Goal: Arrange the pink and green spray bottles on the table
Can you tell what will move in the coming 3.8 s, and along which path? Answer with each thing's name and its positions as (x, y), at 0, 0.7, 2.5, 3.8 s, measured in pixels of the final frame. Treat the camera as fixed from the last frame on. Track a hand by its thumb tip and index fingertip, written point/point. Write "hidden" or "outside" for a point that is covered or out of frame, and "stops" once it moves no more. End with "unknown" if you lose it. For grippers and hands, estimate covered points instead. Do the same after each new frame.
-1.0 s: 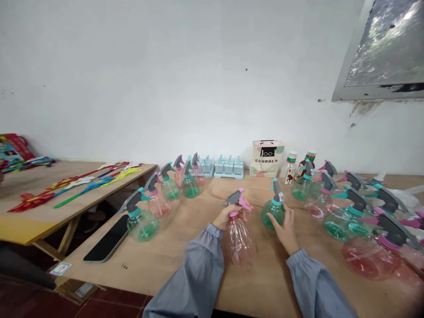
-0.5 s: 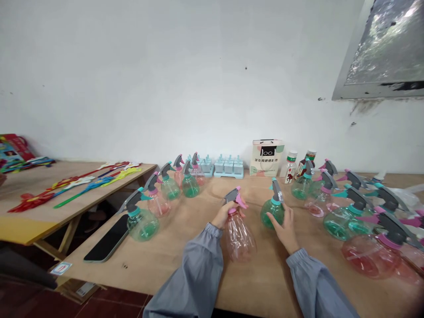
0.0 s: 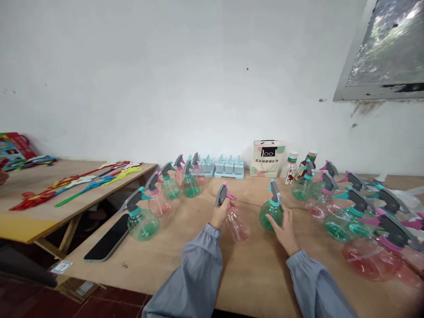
pink spray bottle: (235, 219) (181, 201) (182, 194) (182, 194)
green spray bottle: (271, 211) (269, 211) (235, 223) (241, 224)
pink spray bottle: (374, 254) (374, 254) (325, 243) (276, 216)
left hand: (233, 196)/(235, 195) (186, 179)/(181, 179) (234, 201)/(240, 194) (238, 201)/(244, 194)
right hand: (268, 214)/(278, 203) (267, 215)/(276, 204) (312, 241)/(330, 228) (274, 217)/(283, 205)

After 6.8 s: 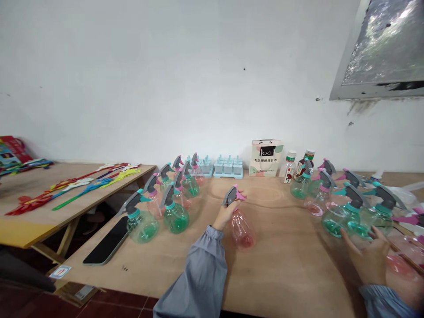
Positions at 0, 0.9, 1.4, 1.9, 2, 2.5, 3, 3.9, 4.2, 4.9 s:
pink spray bottle: (240, 224) (242, 226) (241, 228) (240, 227) (242, 227) (244, 230) (243, 235) (224, 214) (225, 213) (214, 177)
green spray bottle: (341, 219) (319, 217) (274, 208) (272, 207) (273, 208) (273, 209) (273, 209) (271, 212) stops
left hand: (242, 200)/(240, 190) (241, 199)/(240, 190) (234, 196)/(238, 190) (234, 195)/(236, 194) (233, 193)/(234, 196) (237, 194)/(239, 195) (241, 197)/(243, 199) (237, 195)/(232, 186) (236, 209)/(222, 189) (217, 178)/(211, 173)

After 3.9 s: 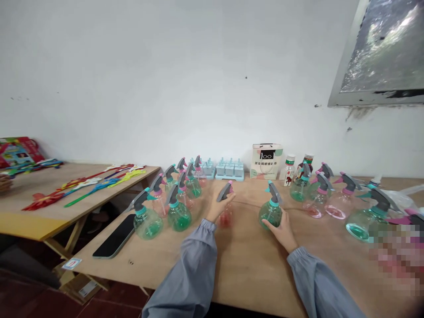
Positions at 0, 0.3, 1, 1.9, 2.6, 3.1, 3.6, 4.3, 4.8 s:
pink spray bottle: (225, 210) (226, 210) (217, 178) (218, 171) stops
green spray bottle: (270, 212) (270, 213) (271, 214) (252, 214) (237, 227) (240, 228) (240, 227) (237, 222) (213, 196)
pink spray bottle: (317, 201) (317, 201) (317, 201) (317, 201) (317, 199) (308, 201) (284, 201) stops
left hand: (237, 195)/(233, 187) (236, 209)/(224, 190) (219, 180)/(213, 175) (260, 209)/(250, 187) (239, 205)/(243, 198) (238, 207)/(240, 202) (237, 205)/(238, 201) (234, 202)/(235, 200) (217, 181)/(215, 181)
right hand: (264, 219)/(277, 206) (265, 219)/(277, 207) (265, 221)/(276, 209) (245, 228)/(255, 207) (304, 200)/(330, 198) (297, 204)/(319, 199) (277, 208)/(294, 199) stops

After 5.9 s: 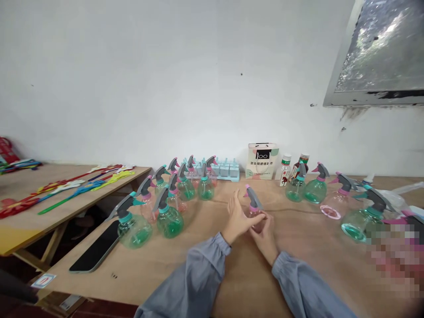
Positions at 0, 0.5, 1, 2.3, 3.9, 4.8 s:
pink spray bottle: (255, 215) (233, 224) (228, 231) (230, 233) (199, 200) (199, 200)
green spray bottle: (295, 187) (295, 187) hidden (264, 221) (264, 221) (234, 235)
left hand: (259, 213)/(240, 189) (236, 208)/(235, 198) (233, 204)/(236, 200) (232, 208)/(232, 206) (207, 187)/(188, 181) (240, 204)/(241, 199)
right hand: (248, 225)/(259, 213) (295, 178)/(309, 178) unknown

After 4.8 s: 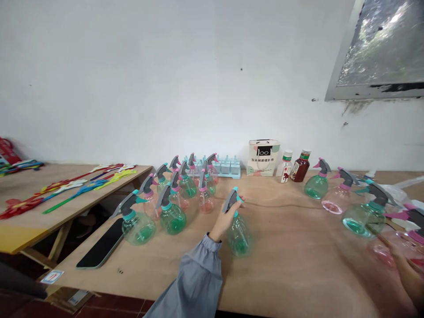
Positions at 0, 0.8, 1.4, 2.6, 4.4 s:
green spray bottle: (238, 231) (234, 234) (234, 238) (215, 222) (200, 216)
pink spray bottle: hidden hidden (266, 209) (267, 210) (242, 228)
green spray bottle: (366, 216) (366, 216) (366, 216) (366, 216) (339, 214)
left hand: (243, 201)/(243, 196) (234, 205)/(240, 200) (231, 209)/(236, 207) (221, 200)/(222, 196) (241, 199)/(240, 190)

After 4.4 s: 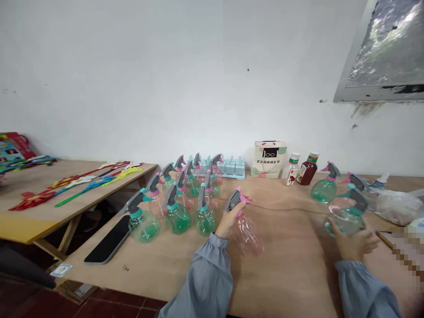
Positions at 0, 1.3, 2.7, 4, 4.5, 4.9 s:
pink spray bottle: (246, 230) (249, 236) (243, 223) (234, 175) stops
green spray bottle: (347, 219) (278, 208) (280, 211) (278, 212) (274, 211) (250, 221)
left hand: (246, 200)/(245, 192) (242, 209)/(244, 207) (246, 204)/(246, 201) (240, 177)/(233, 174) (263, 198)/(252, 183) (254, 211)/(247, 192)
right hand: (326, 217)/(364, 221) (269, 215)/(288, 205) (271, 216)/(288, 205) (268, 218)/(284, 207) (267, 220)/(280, 207) (296, 213)/(305, 204)

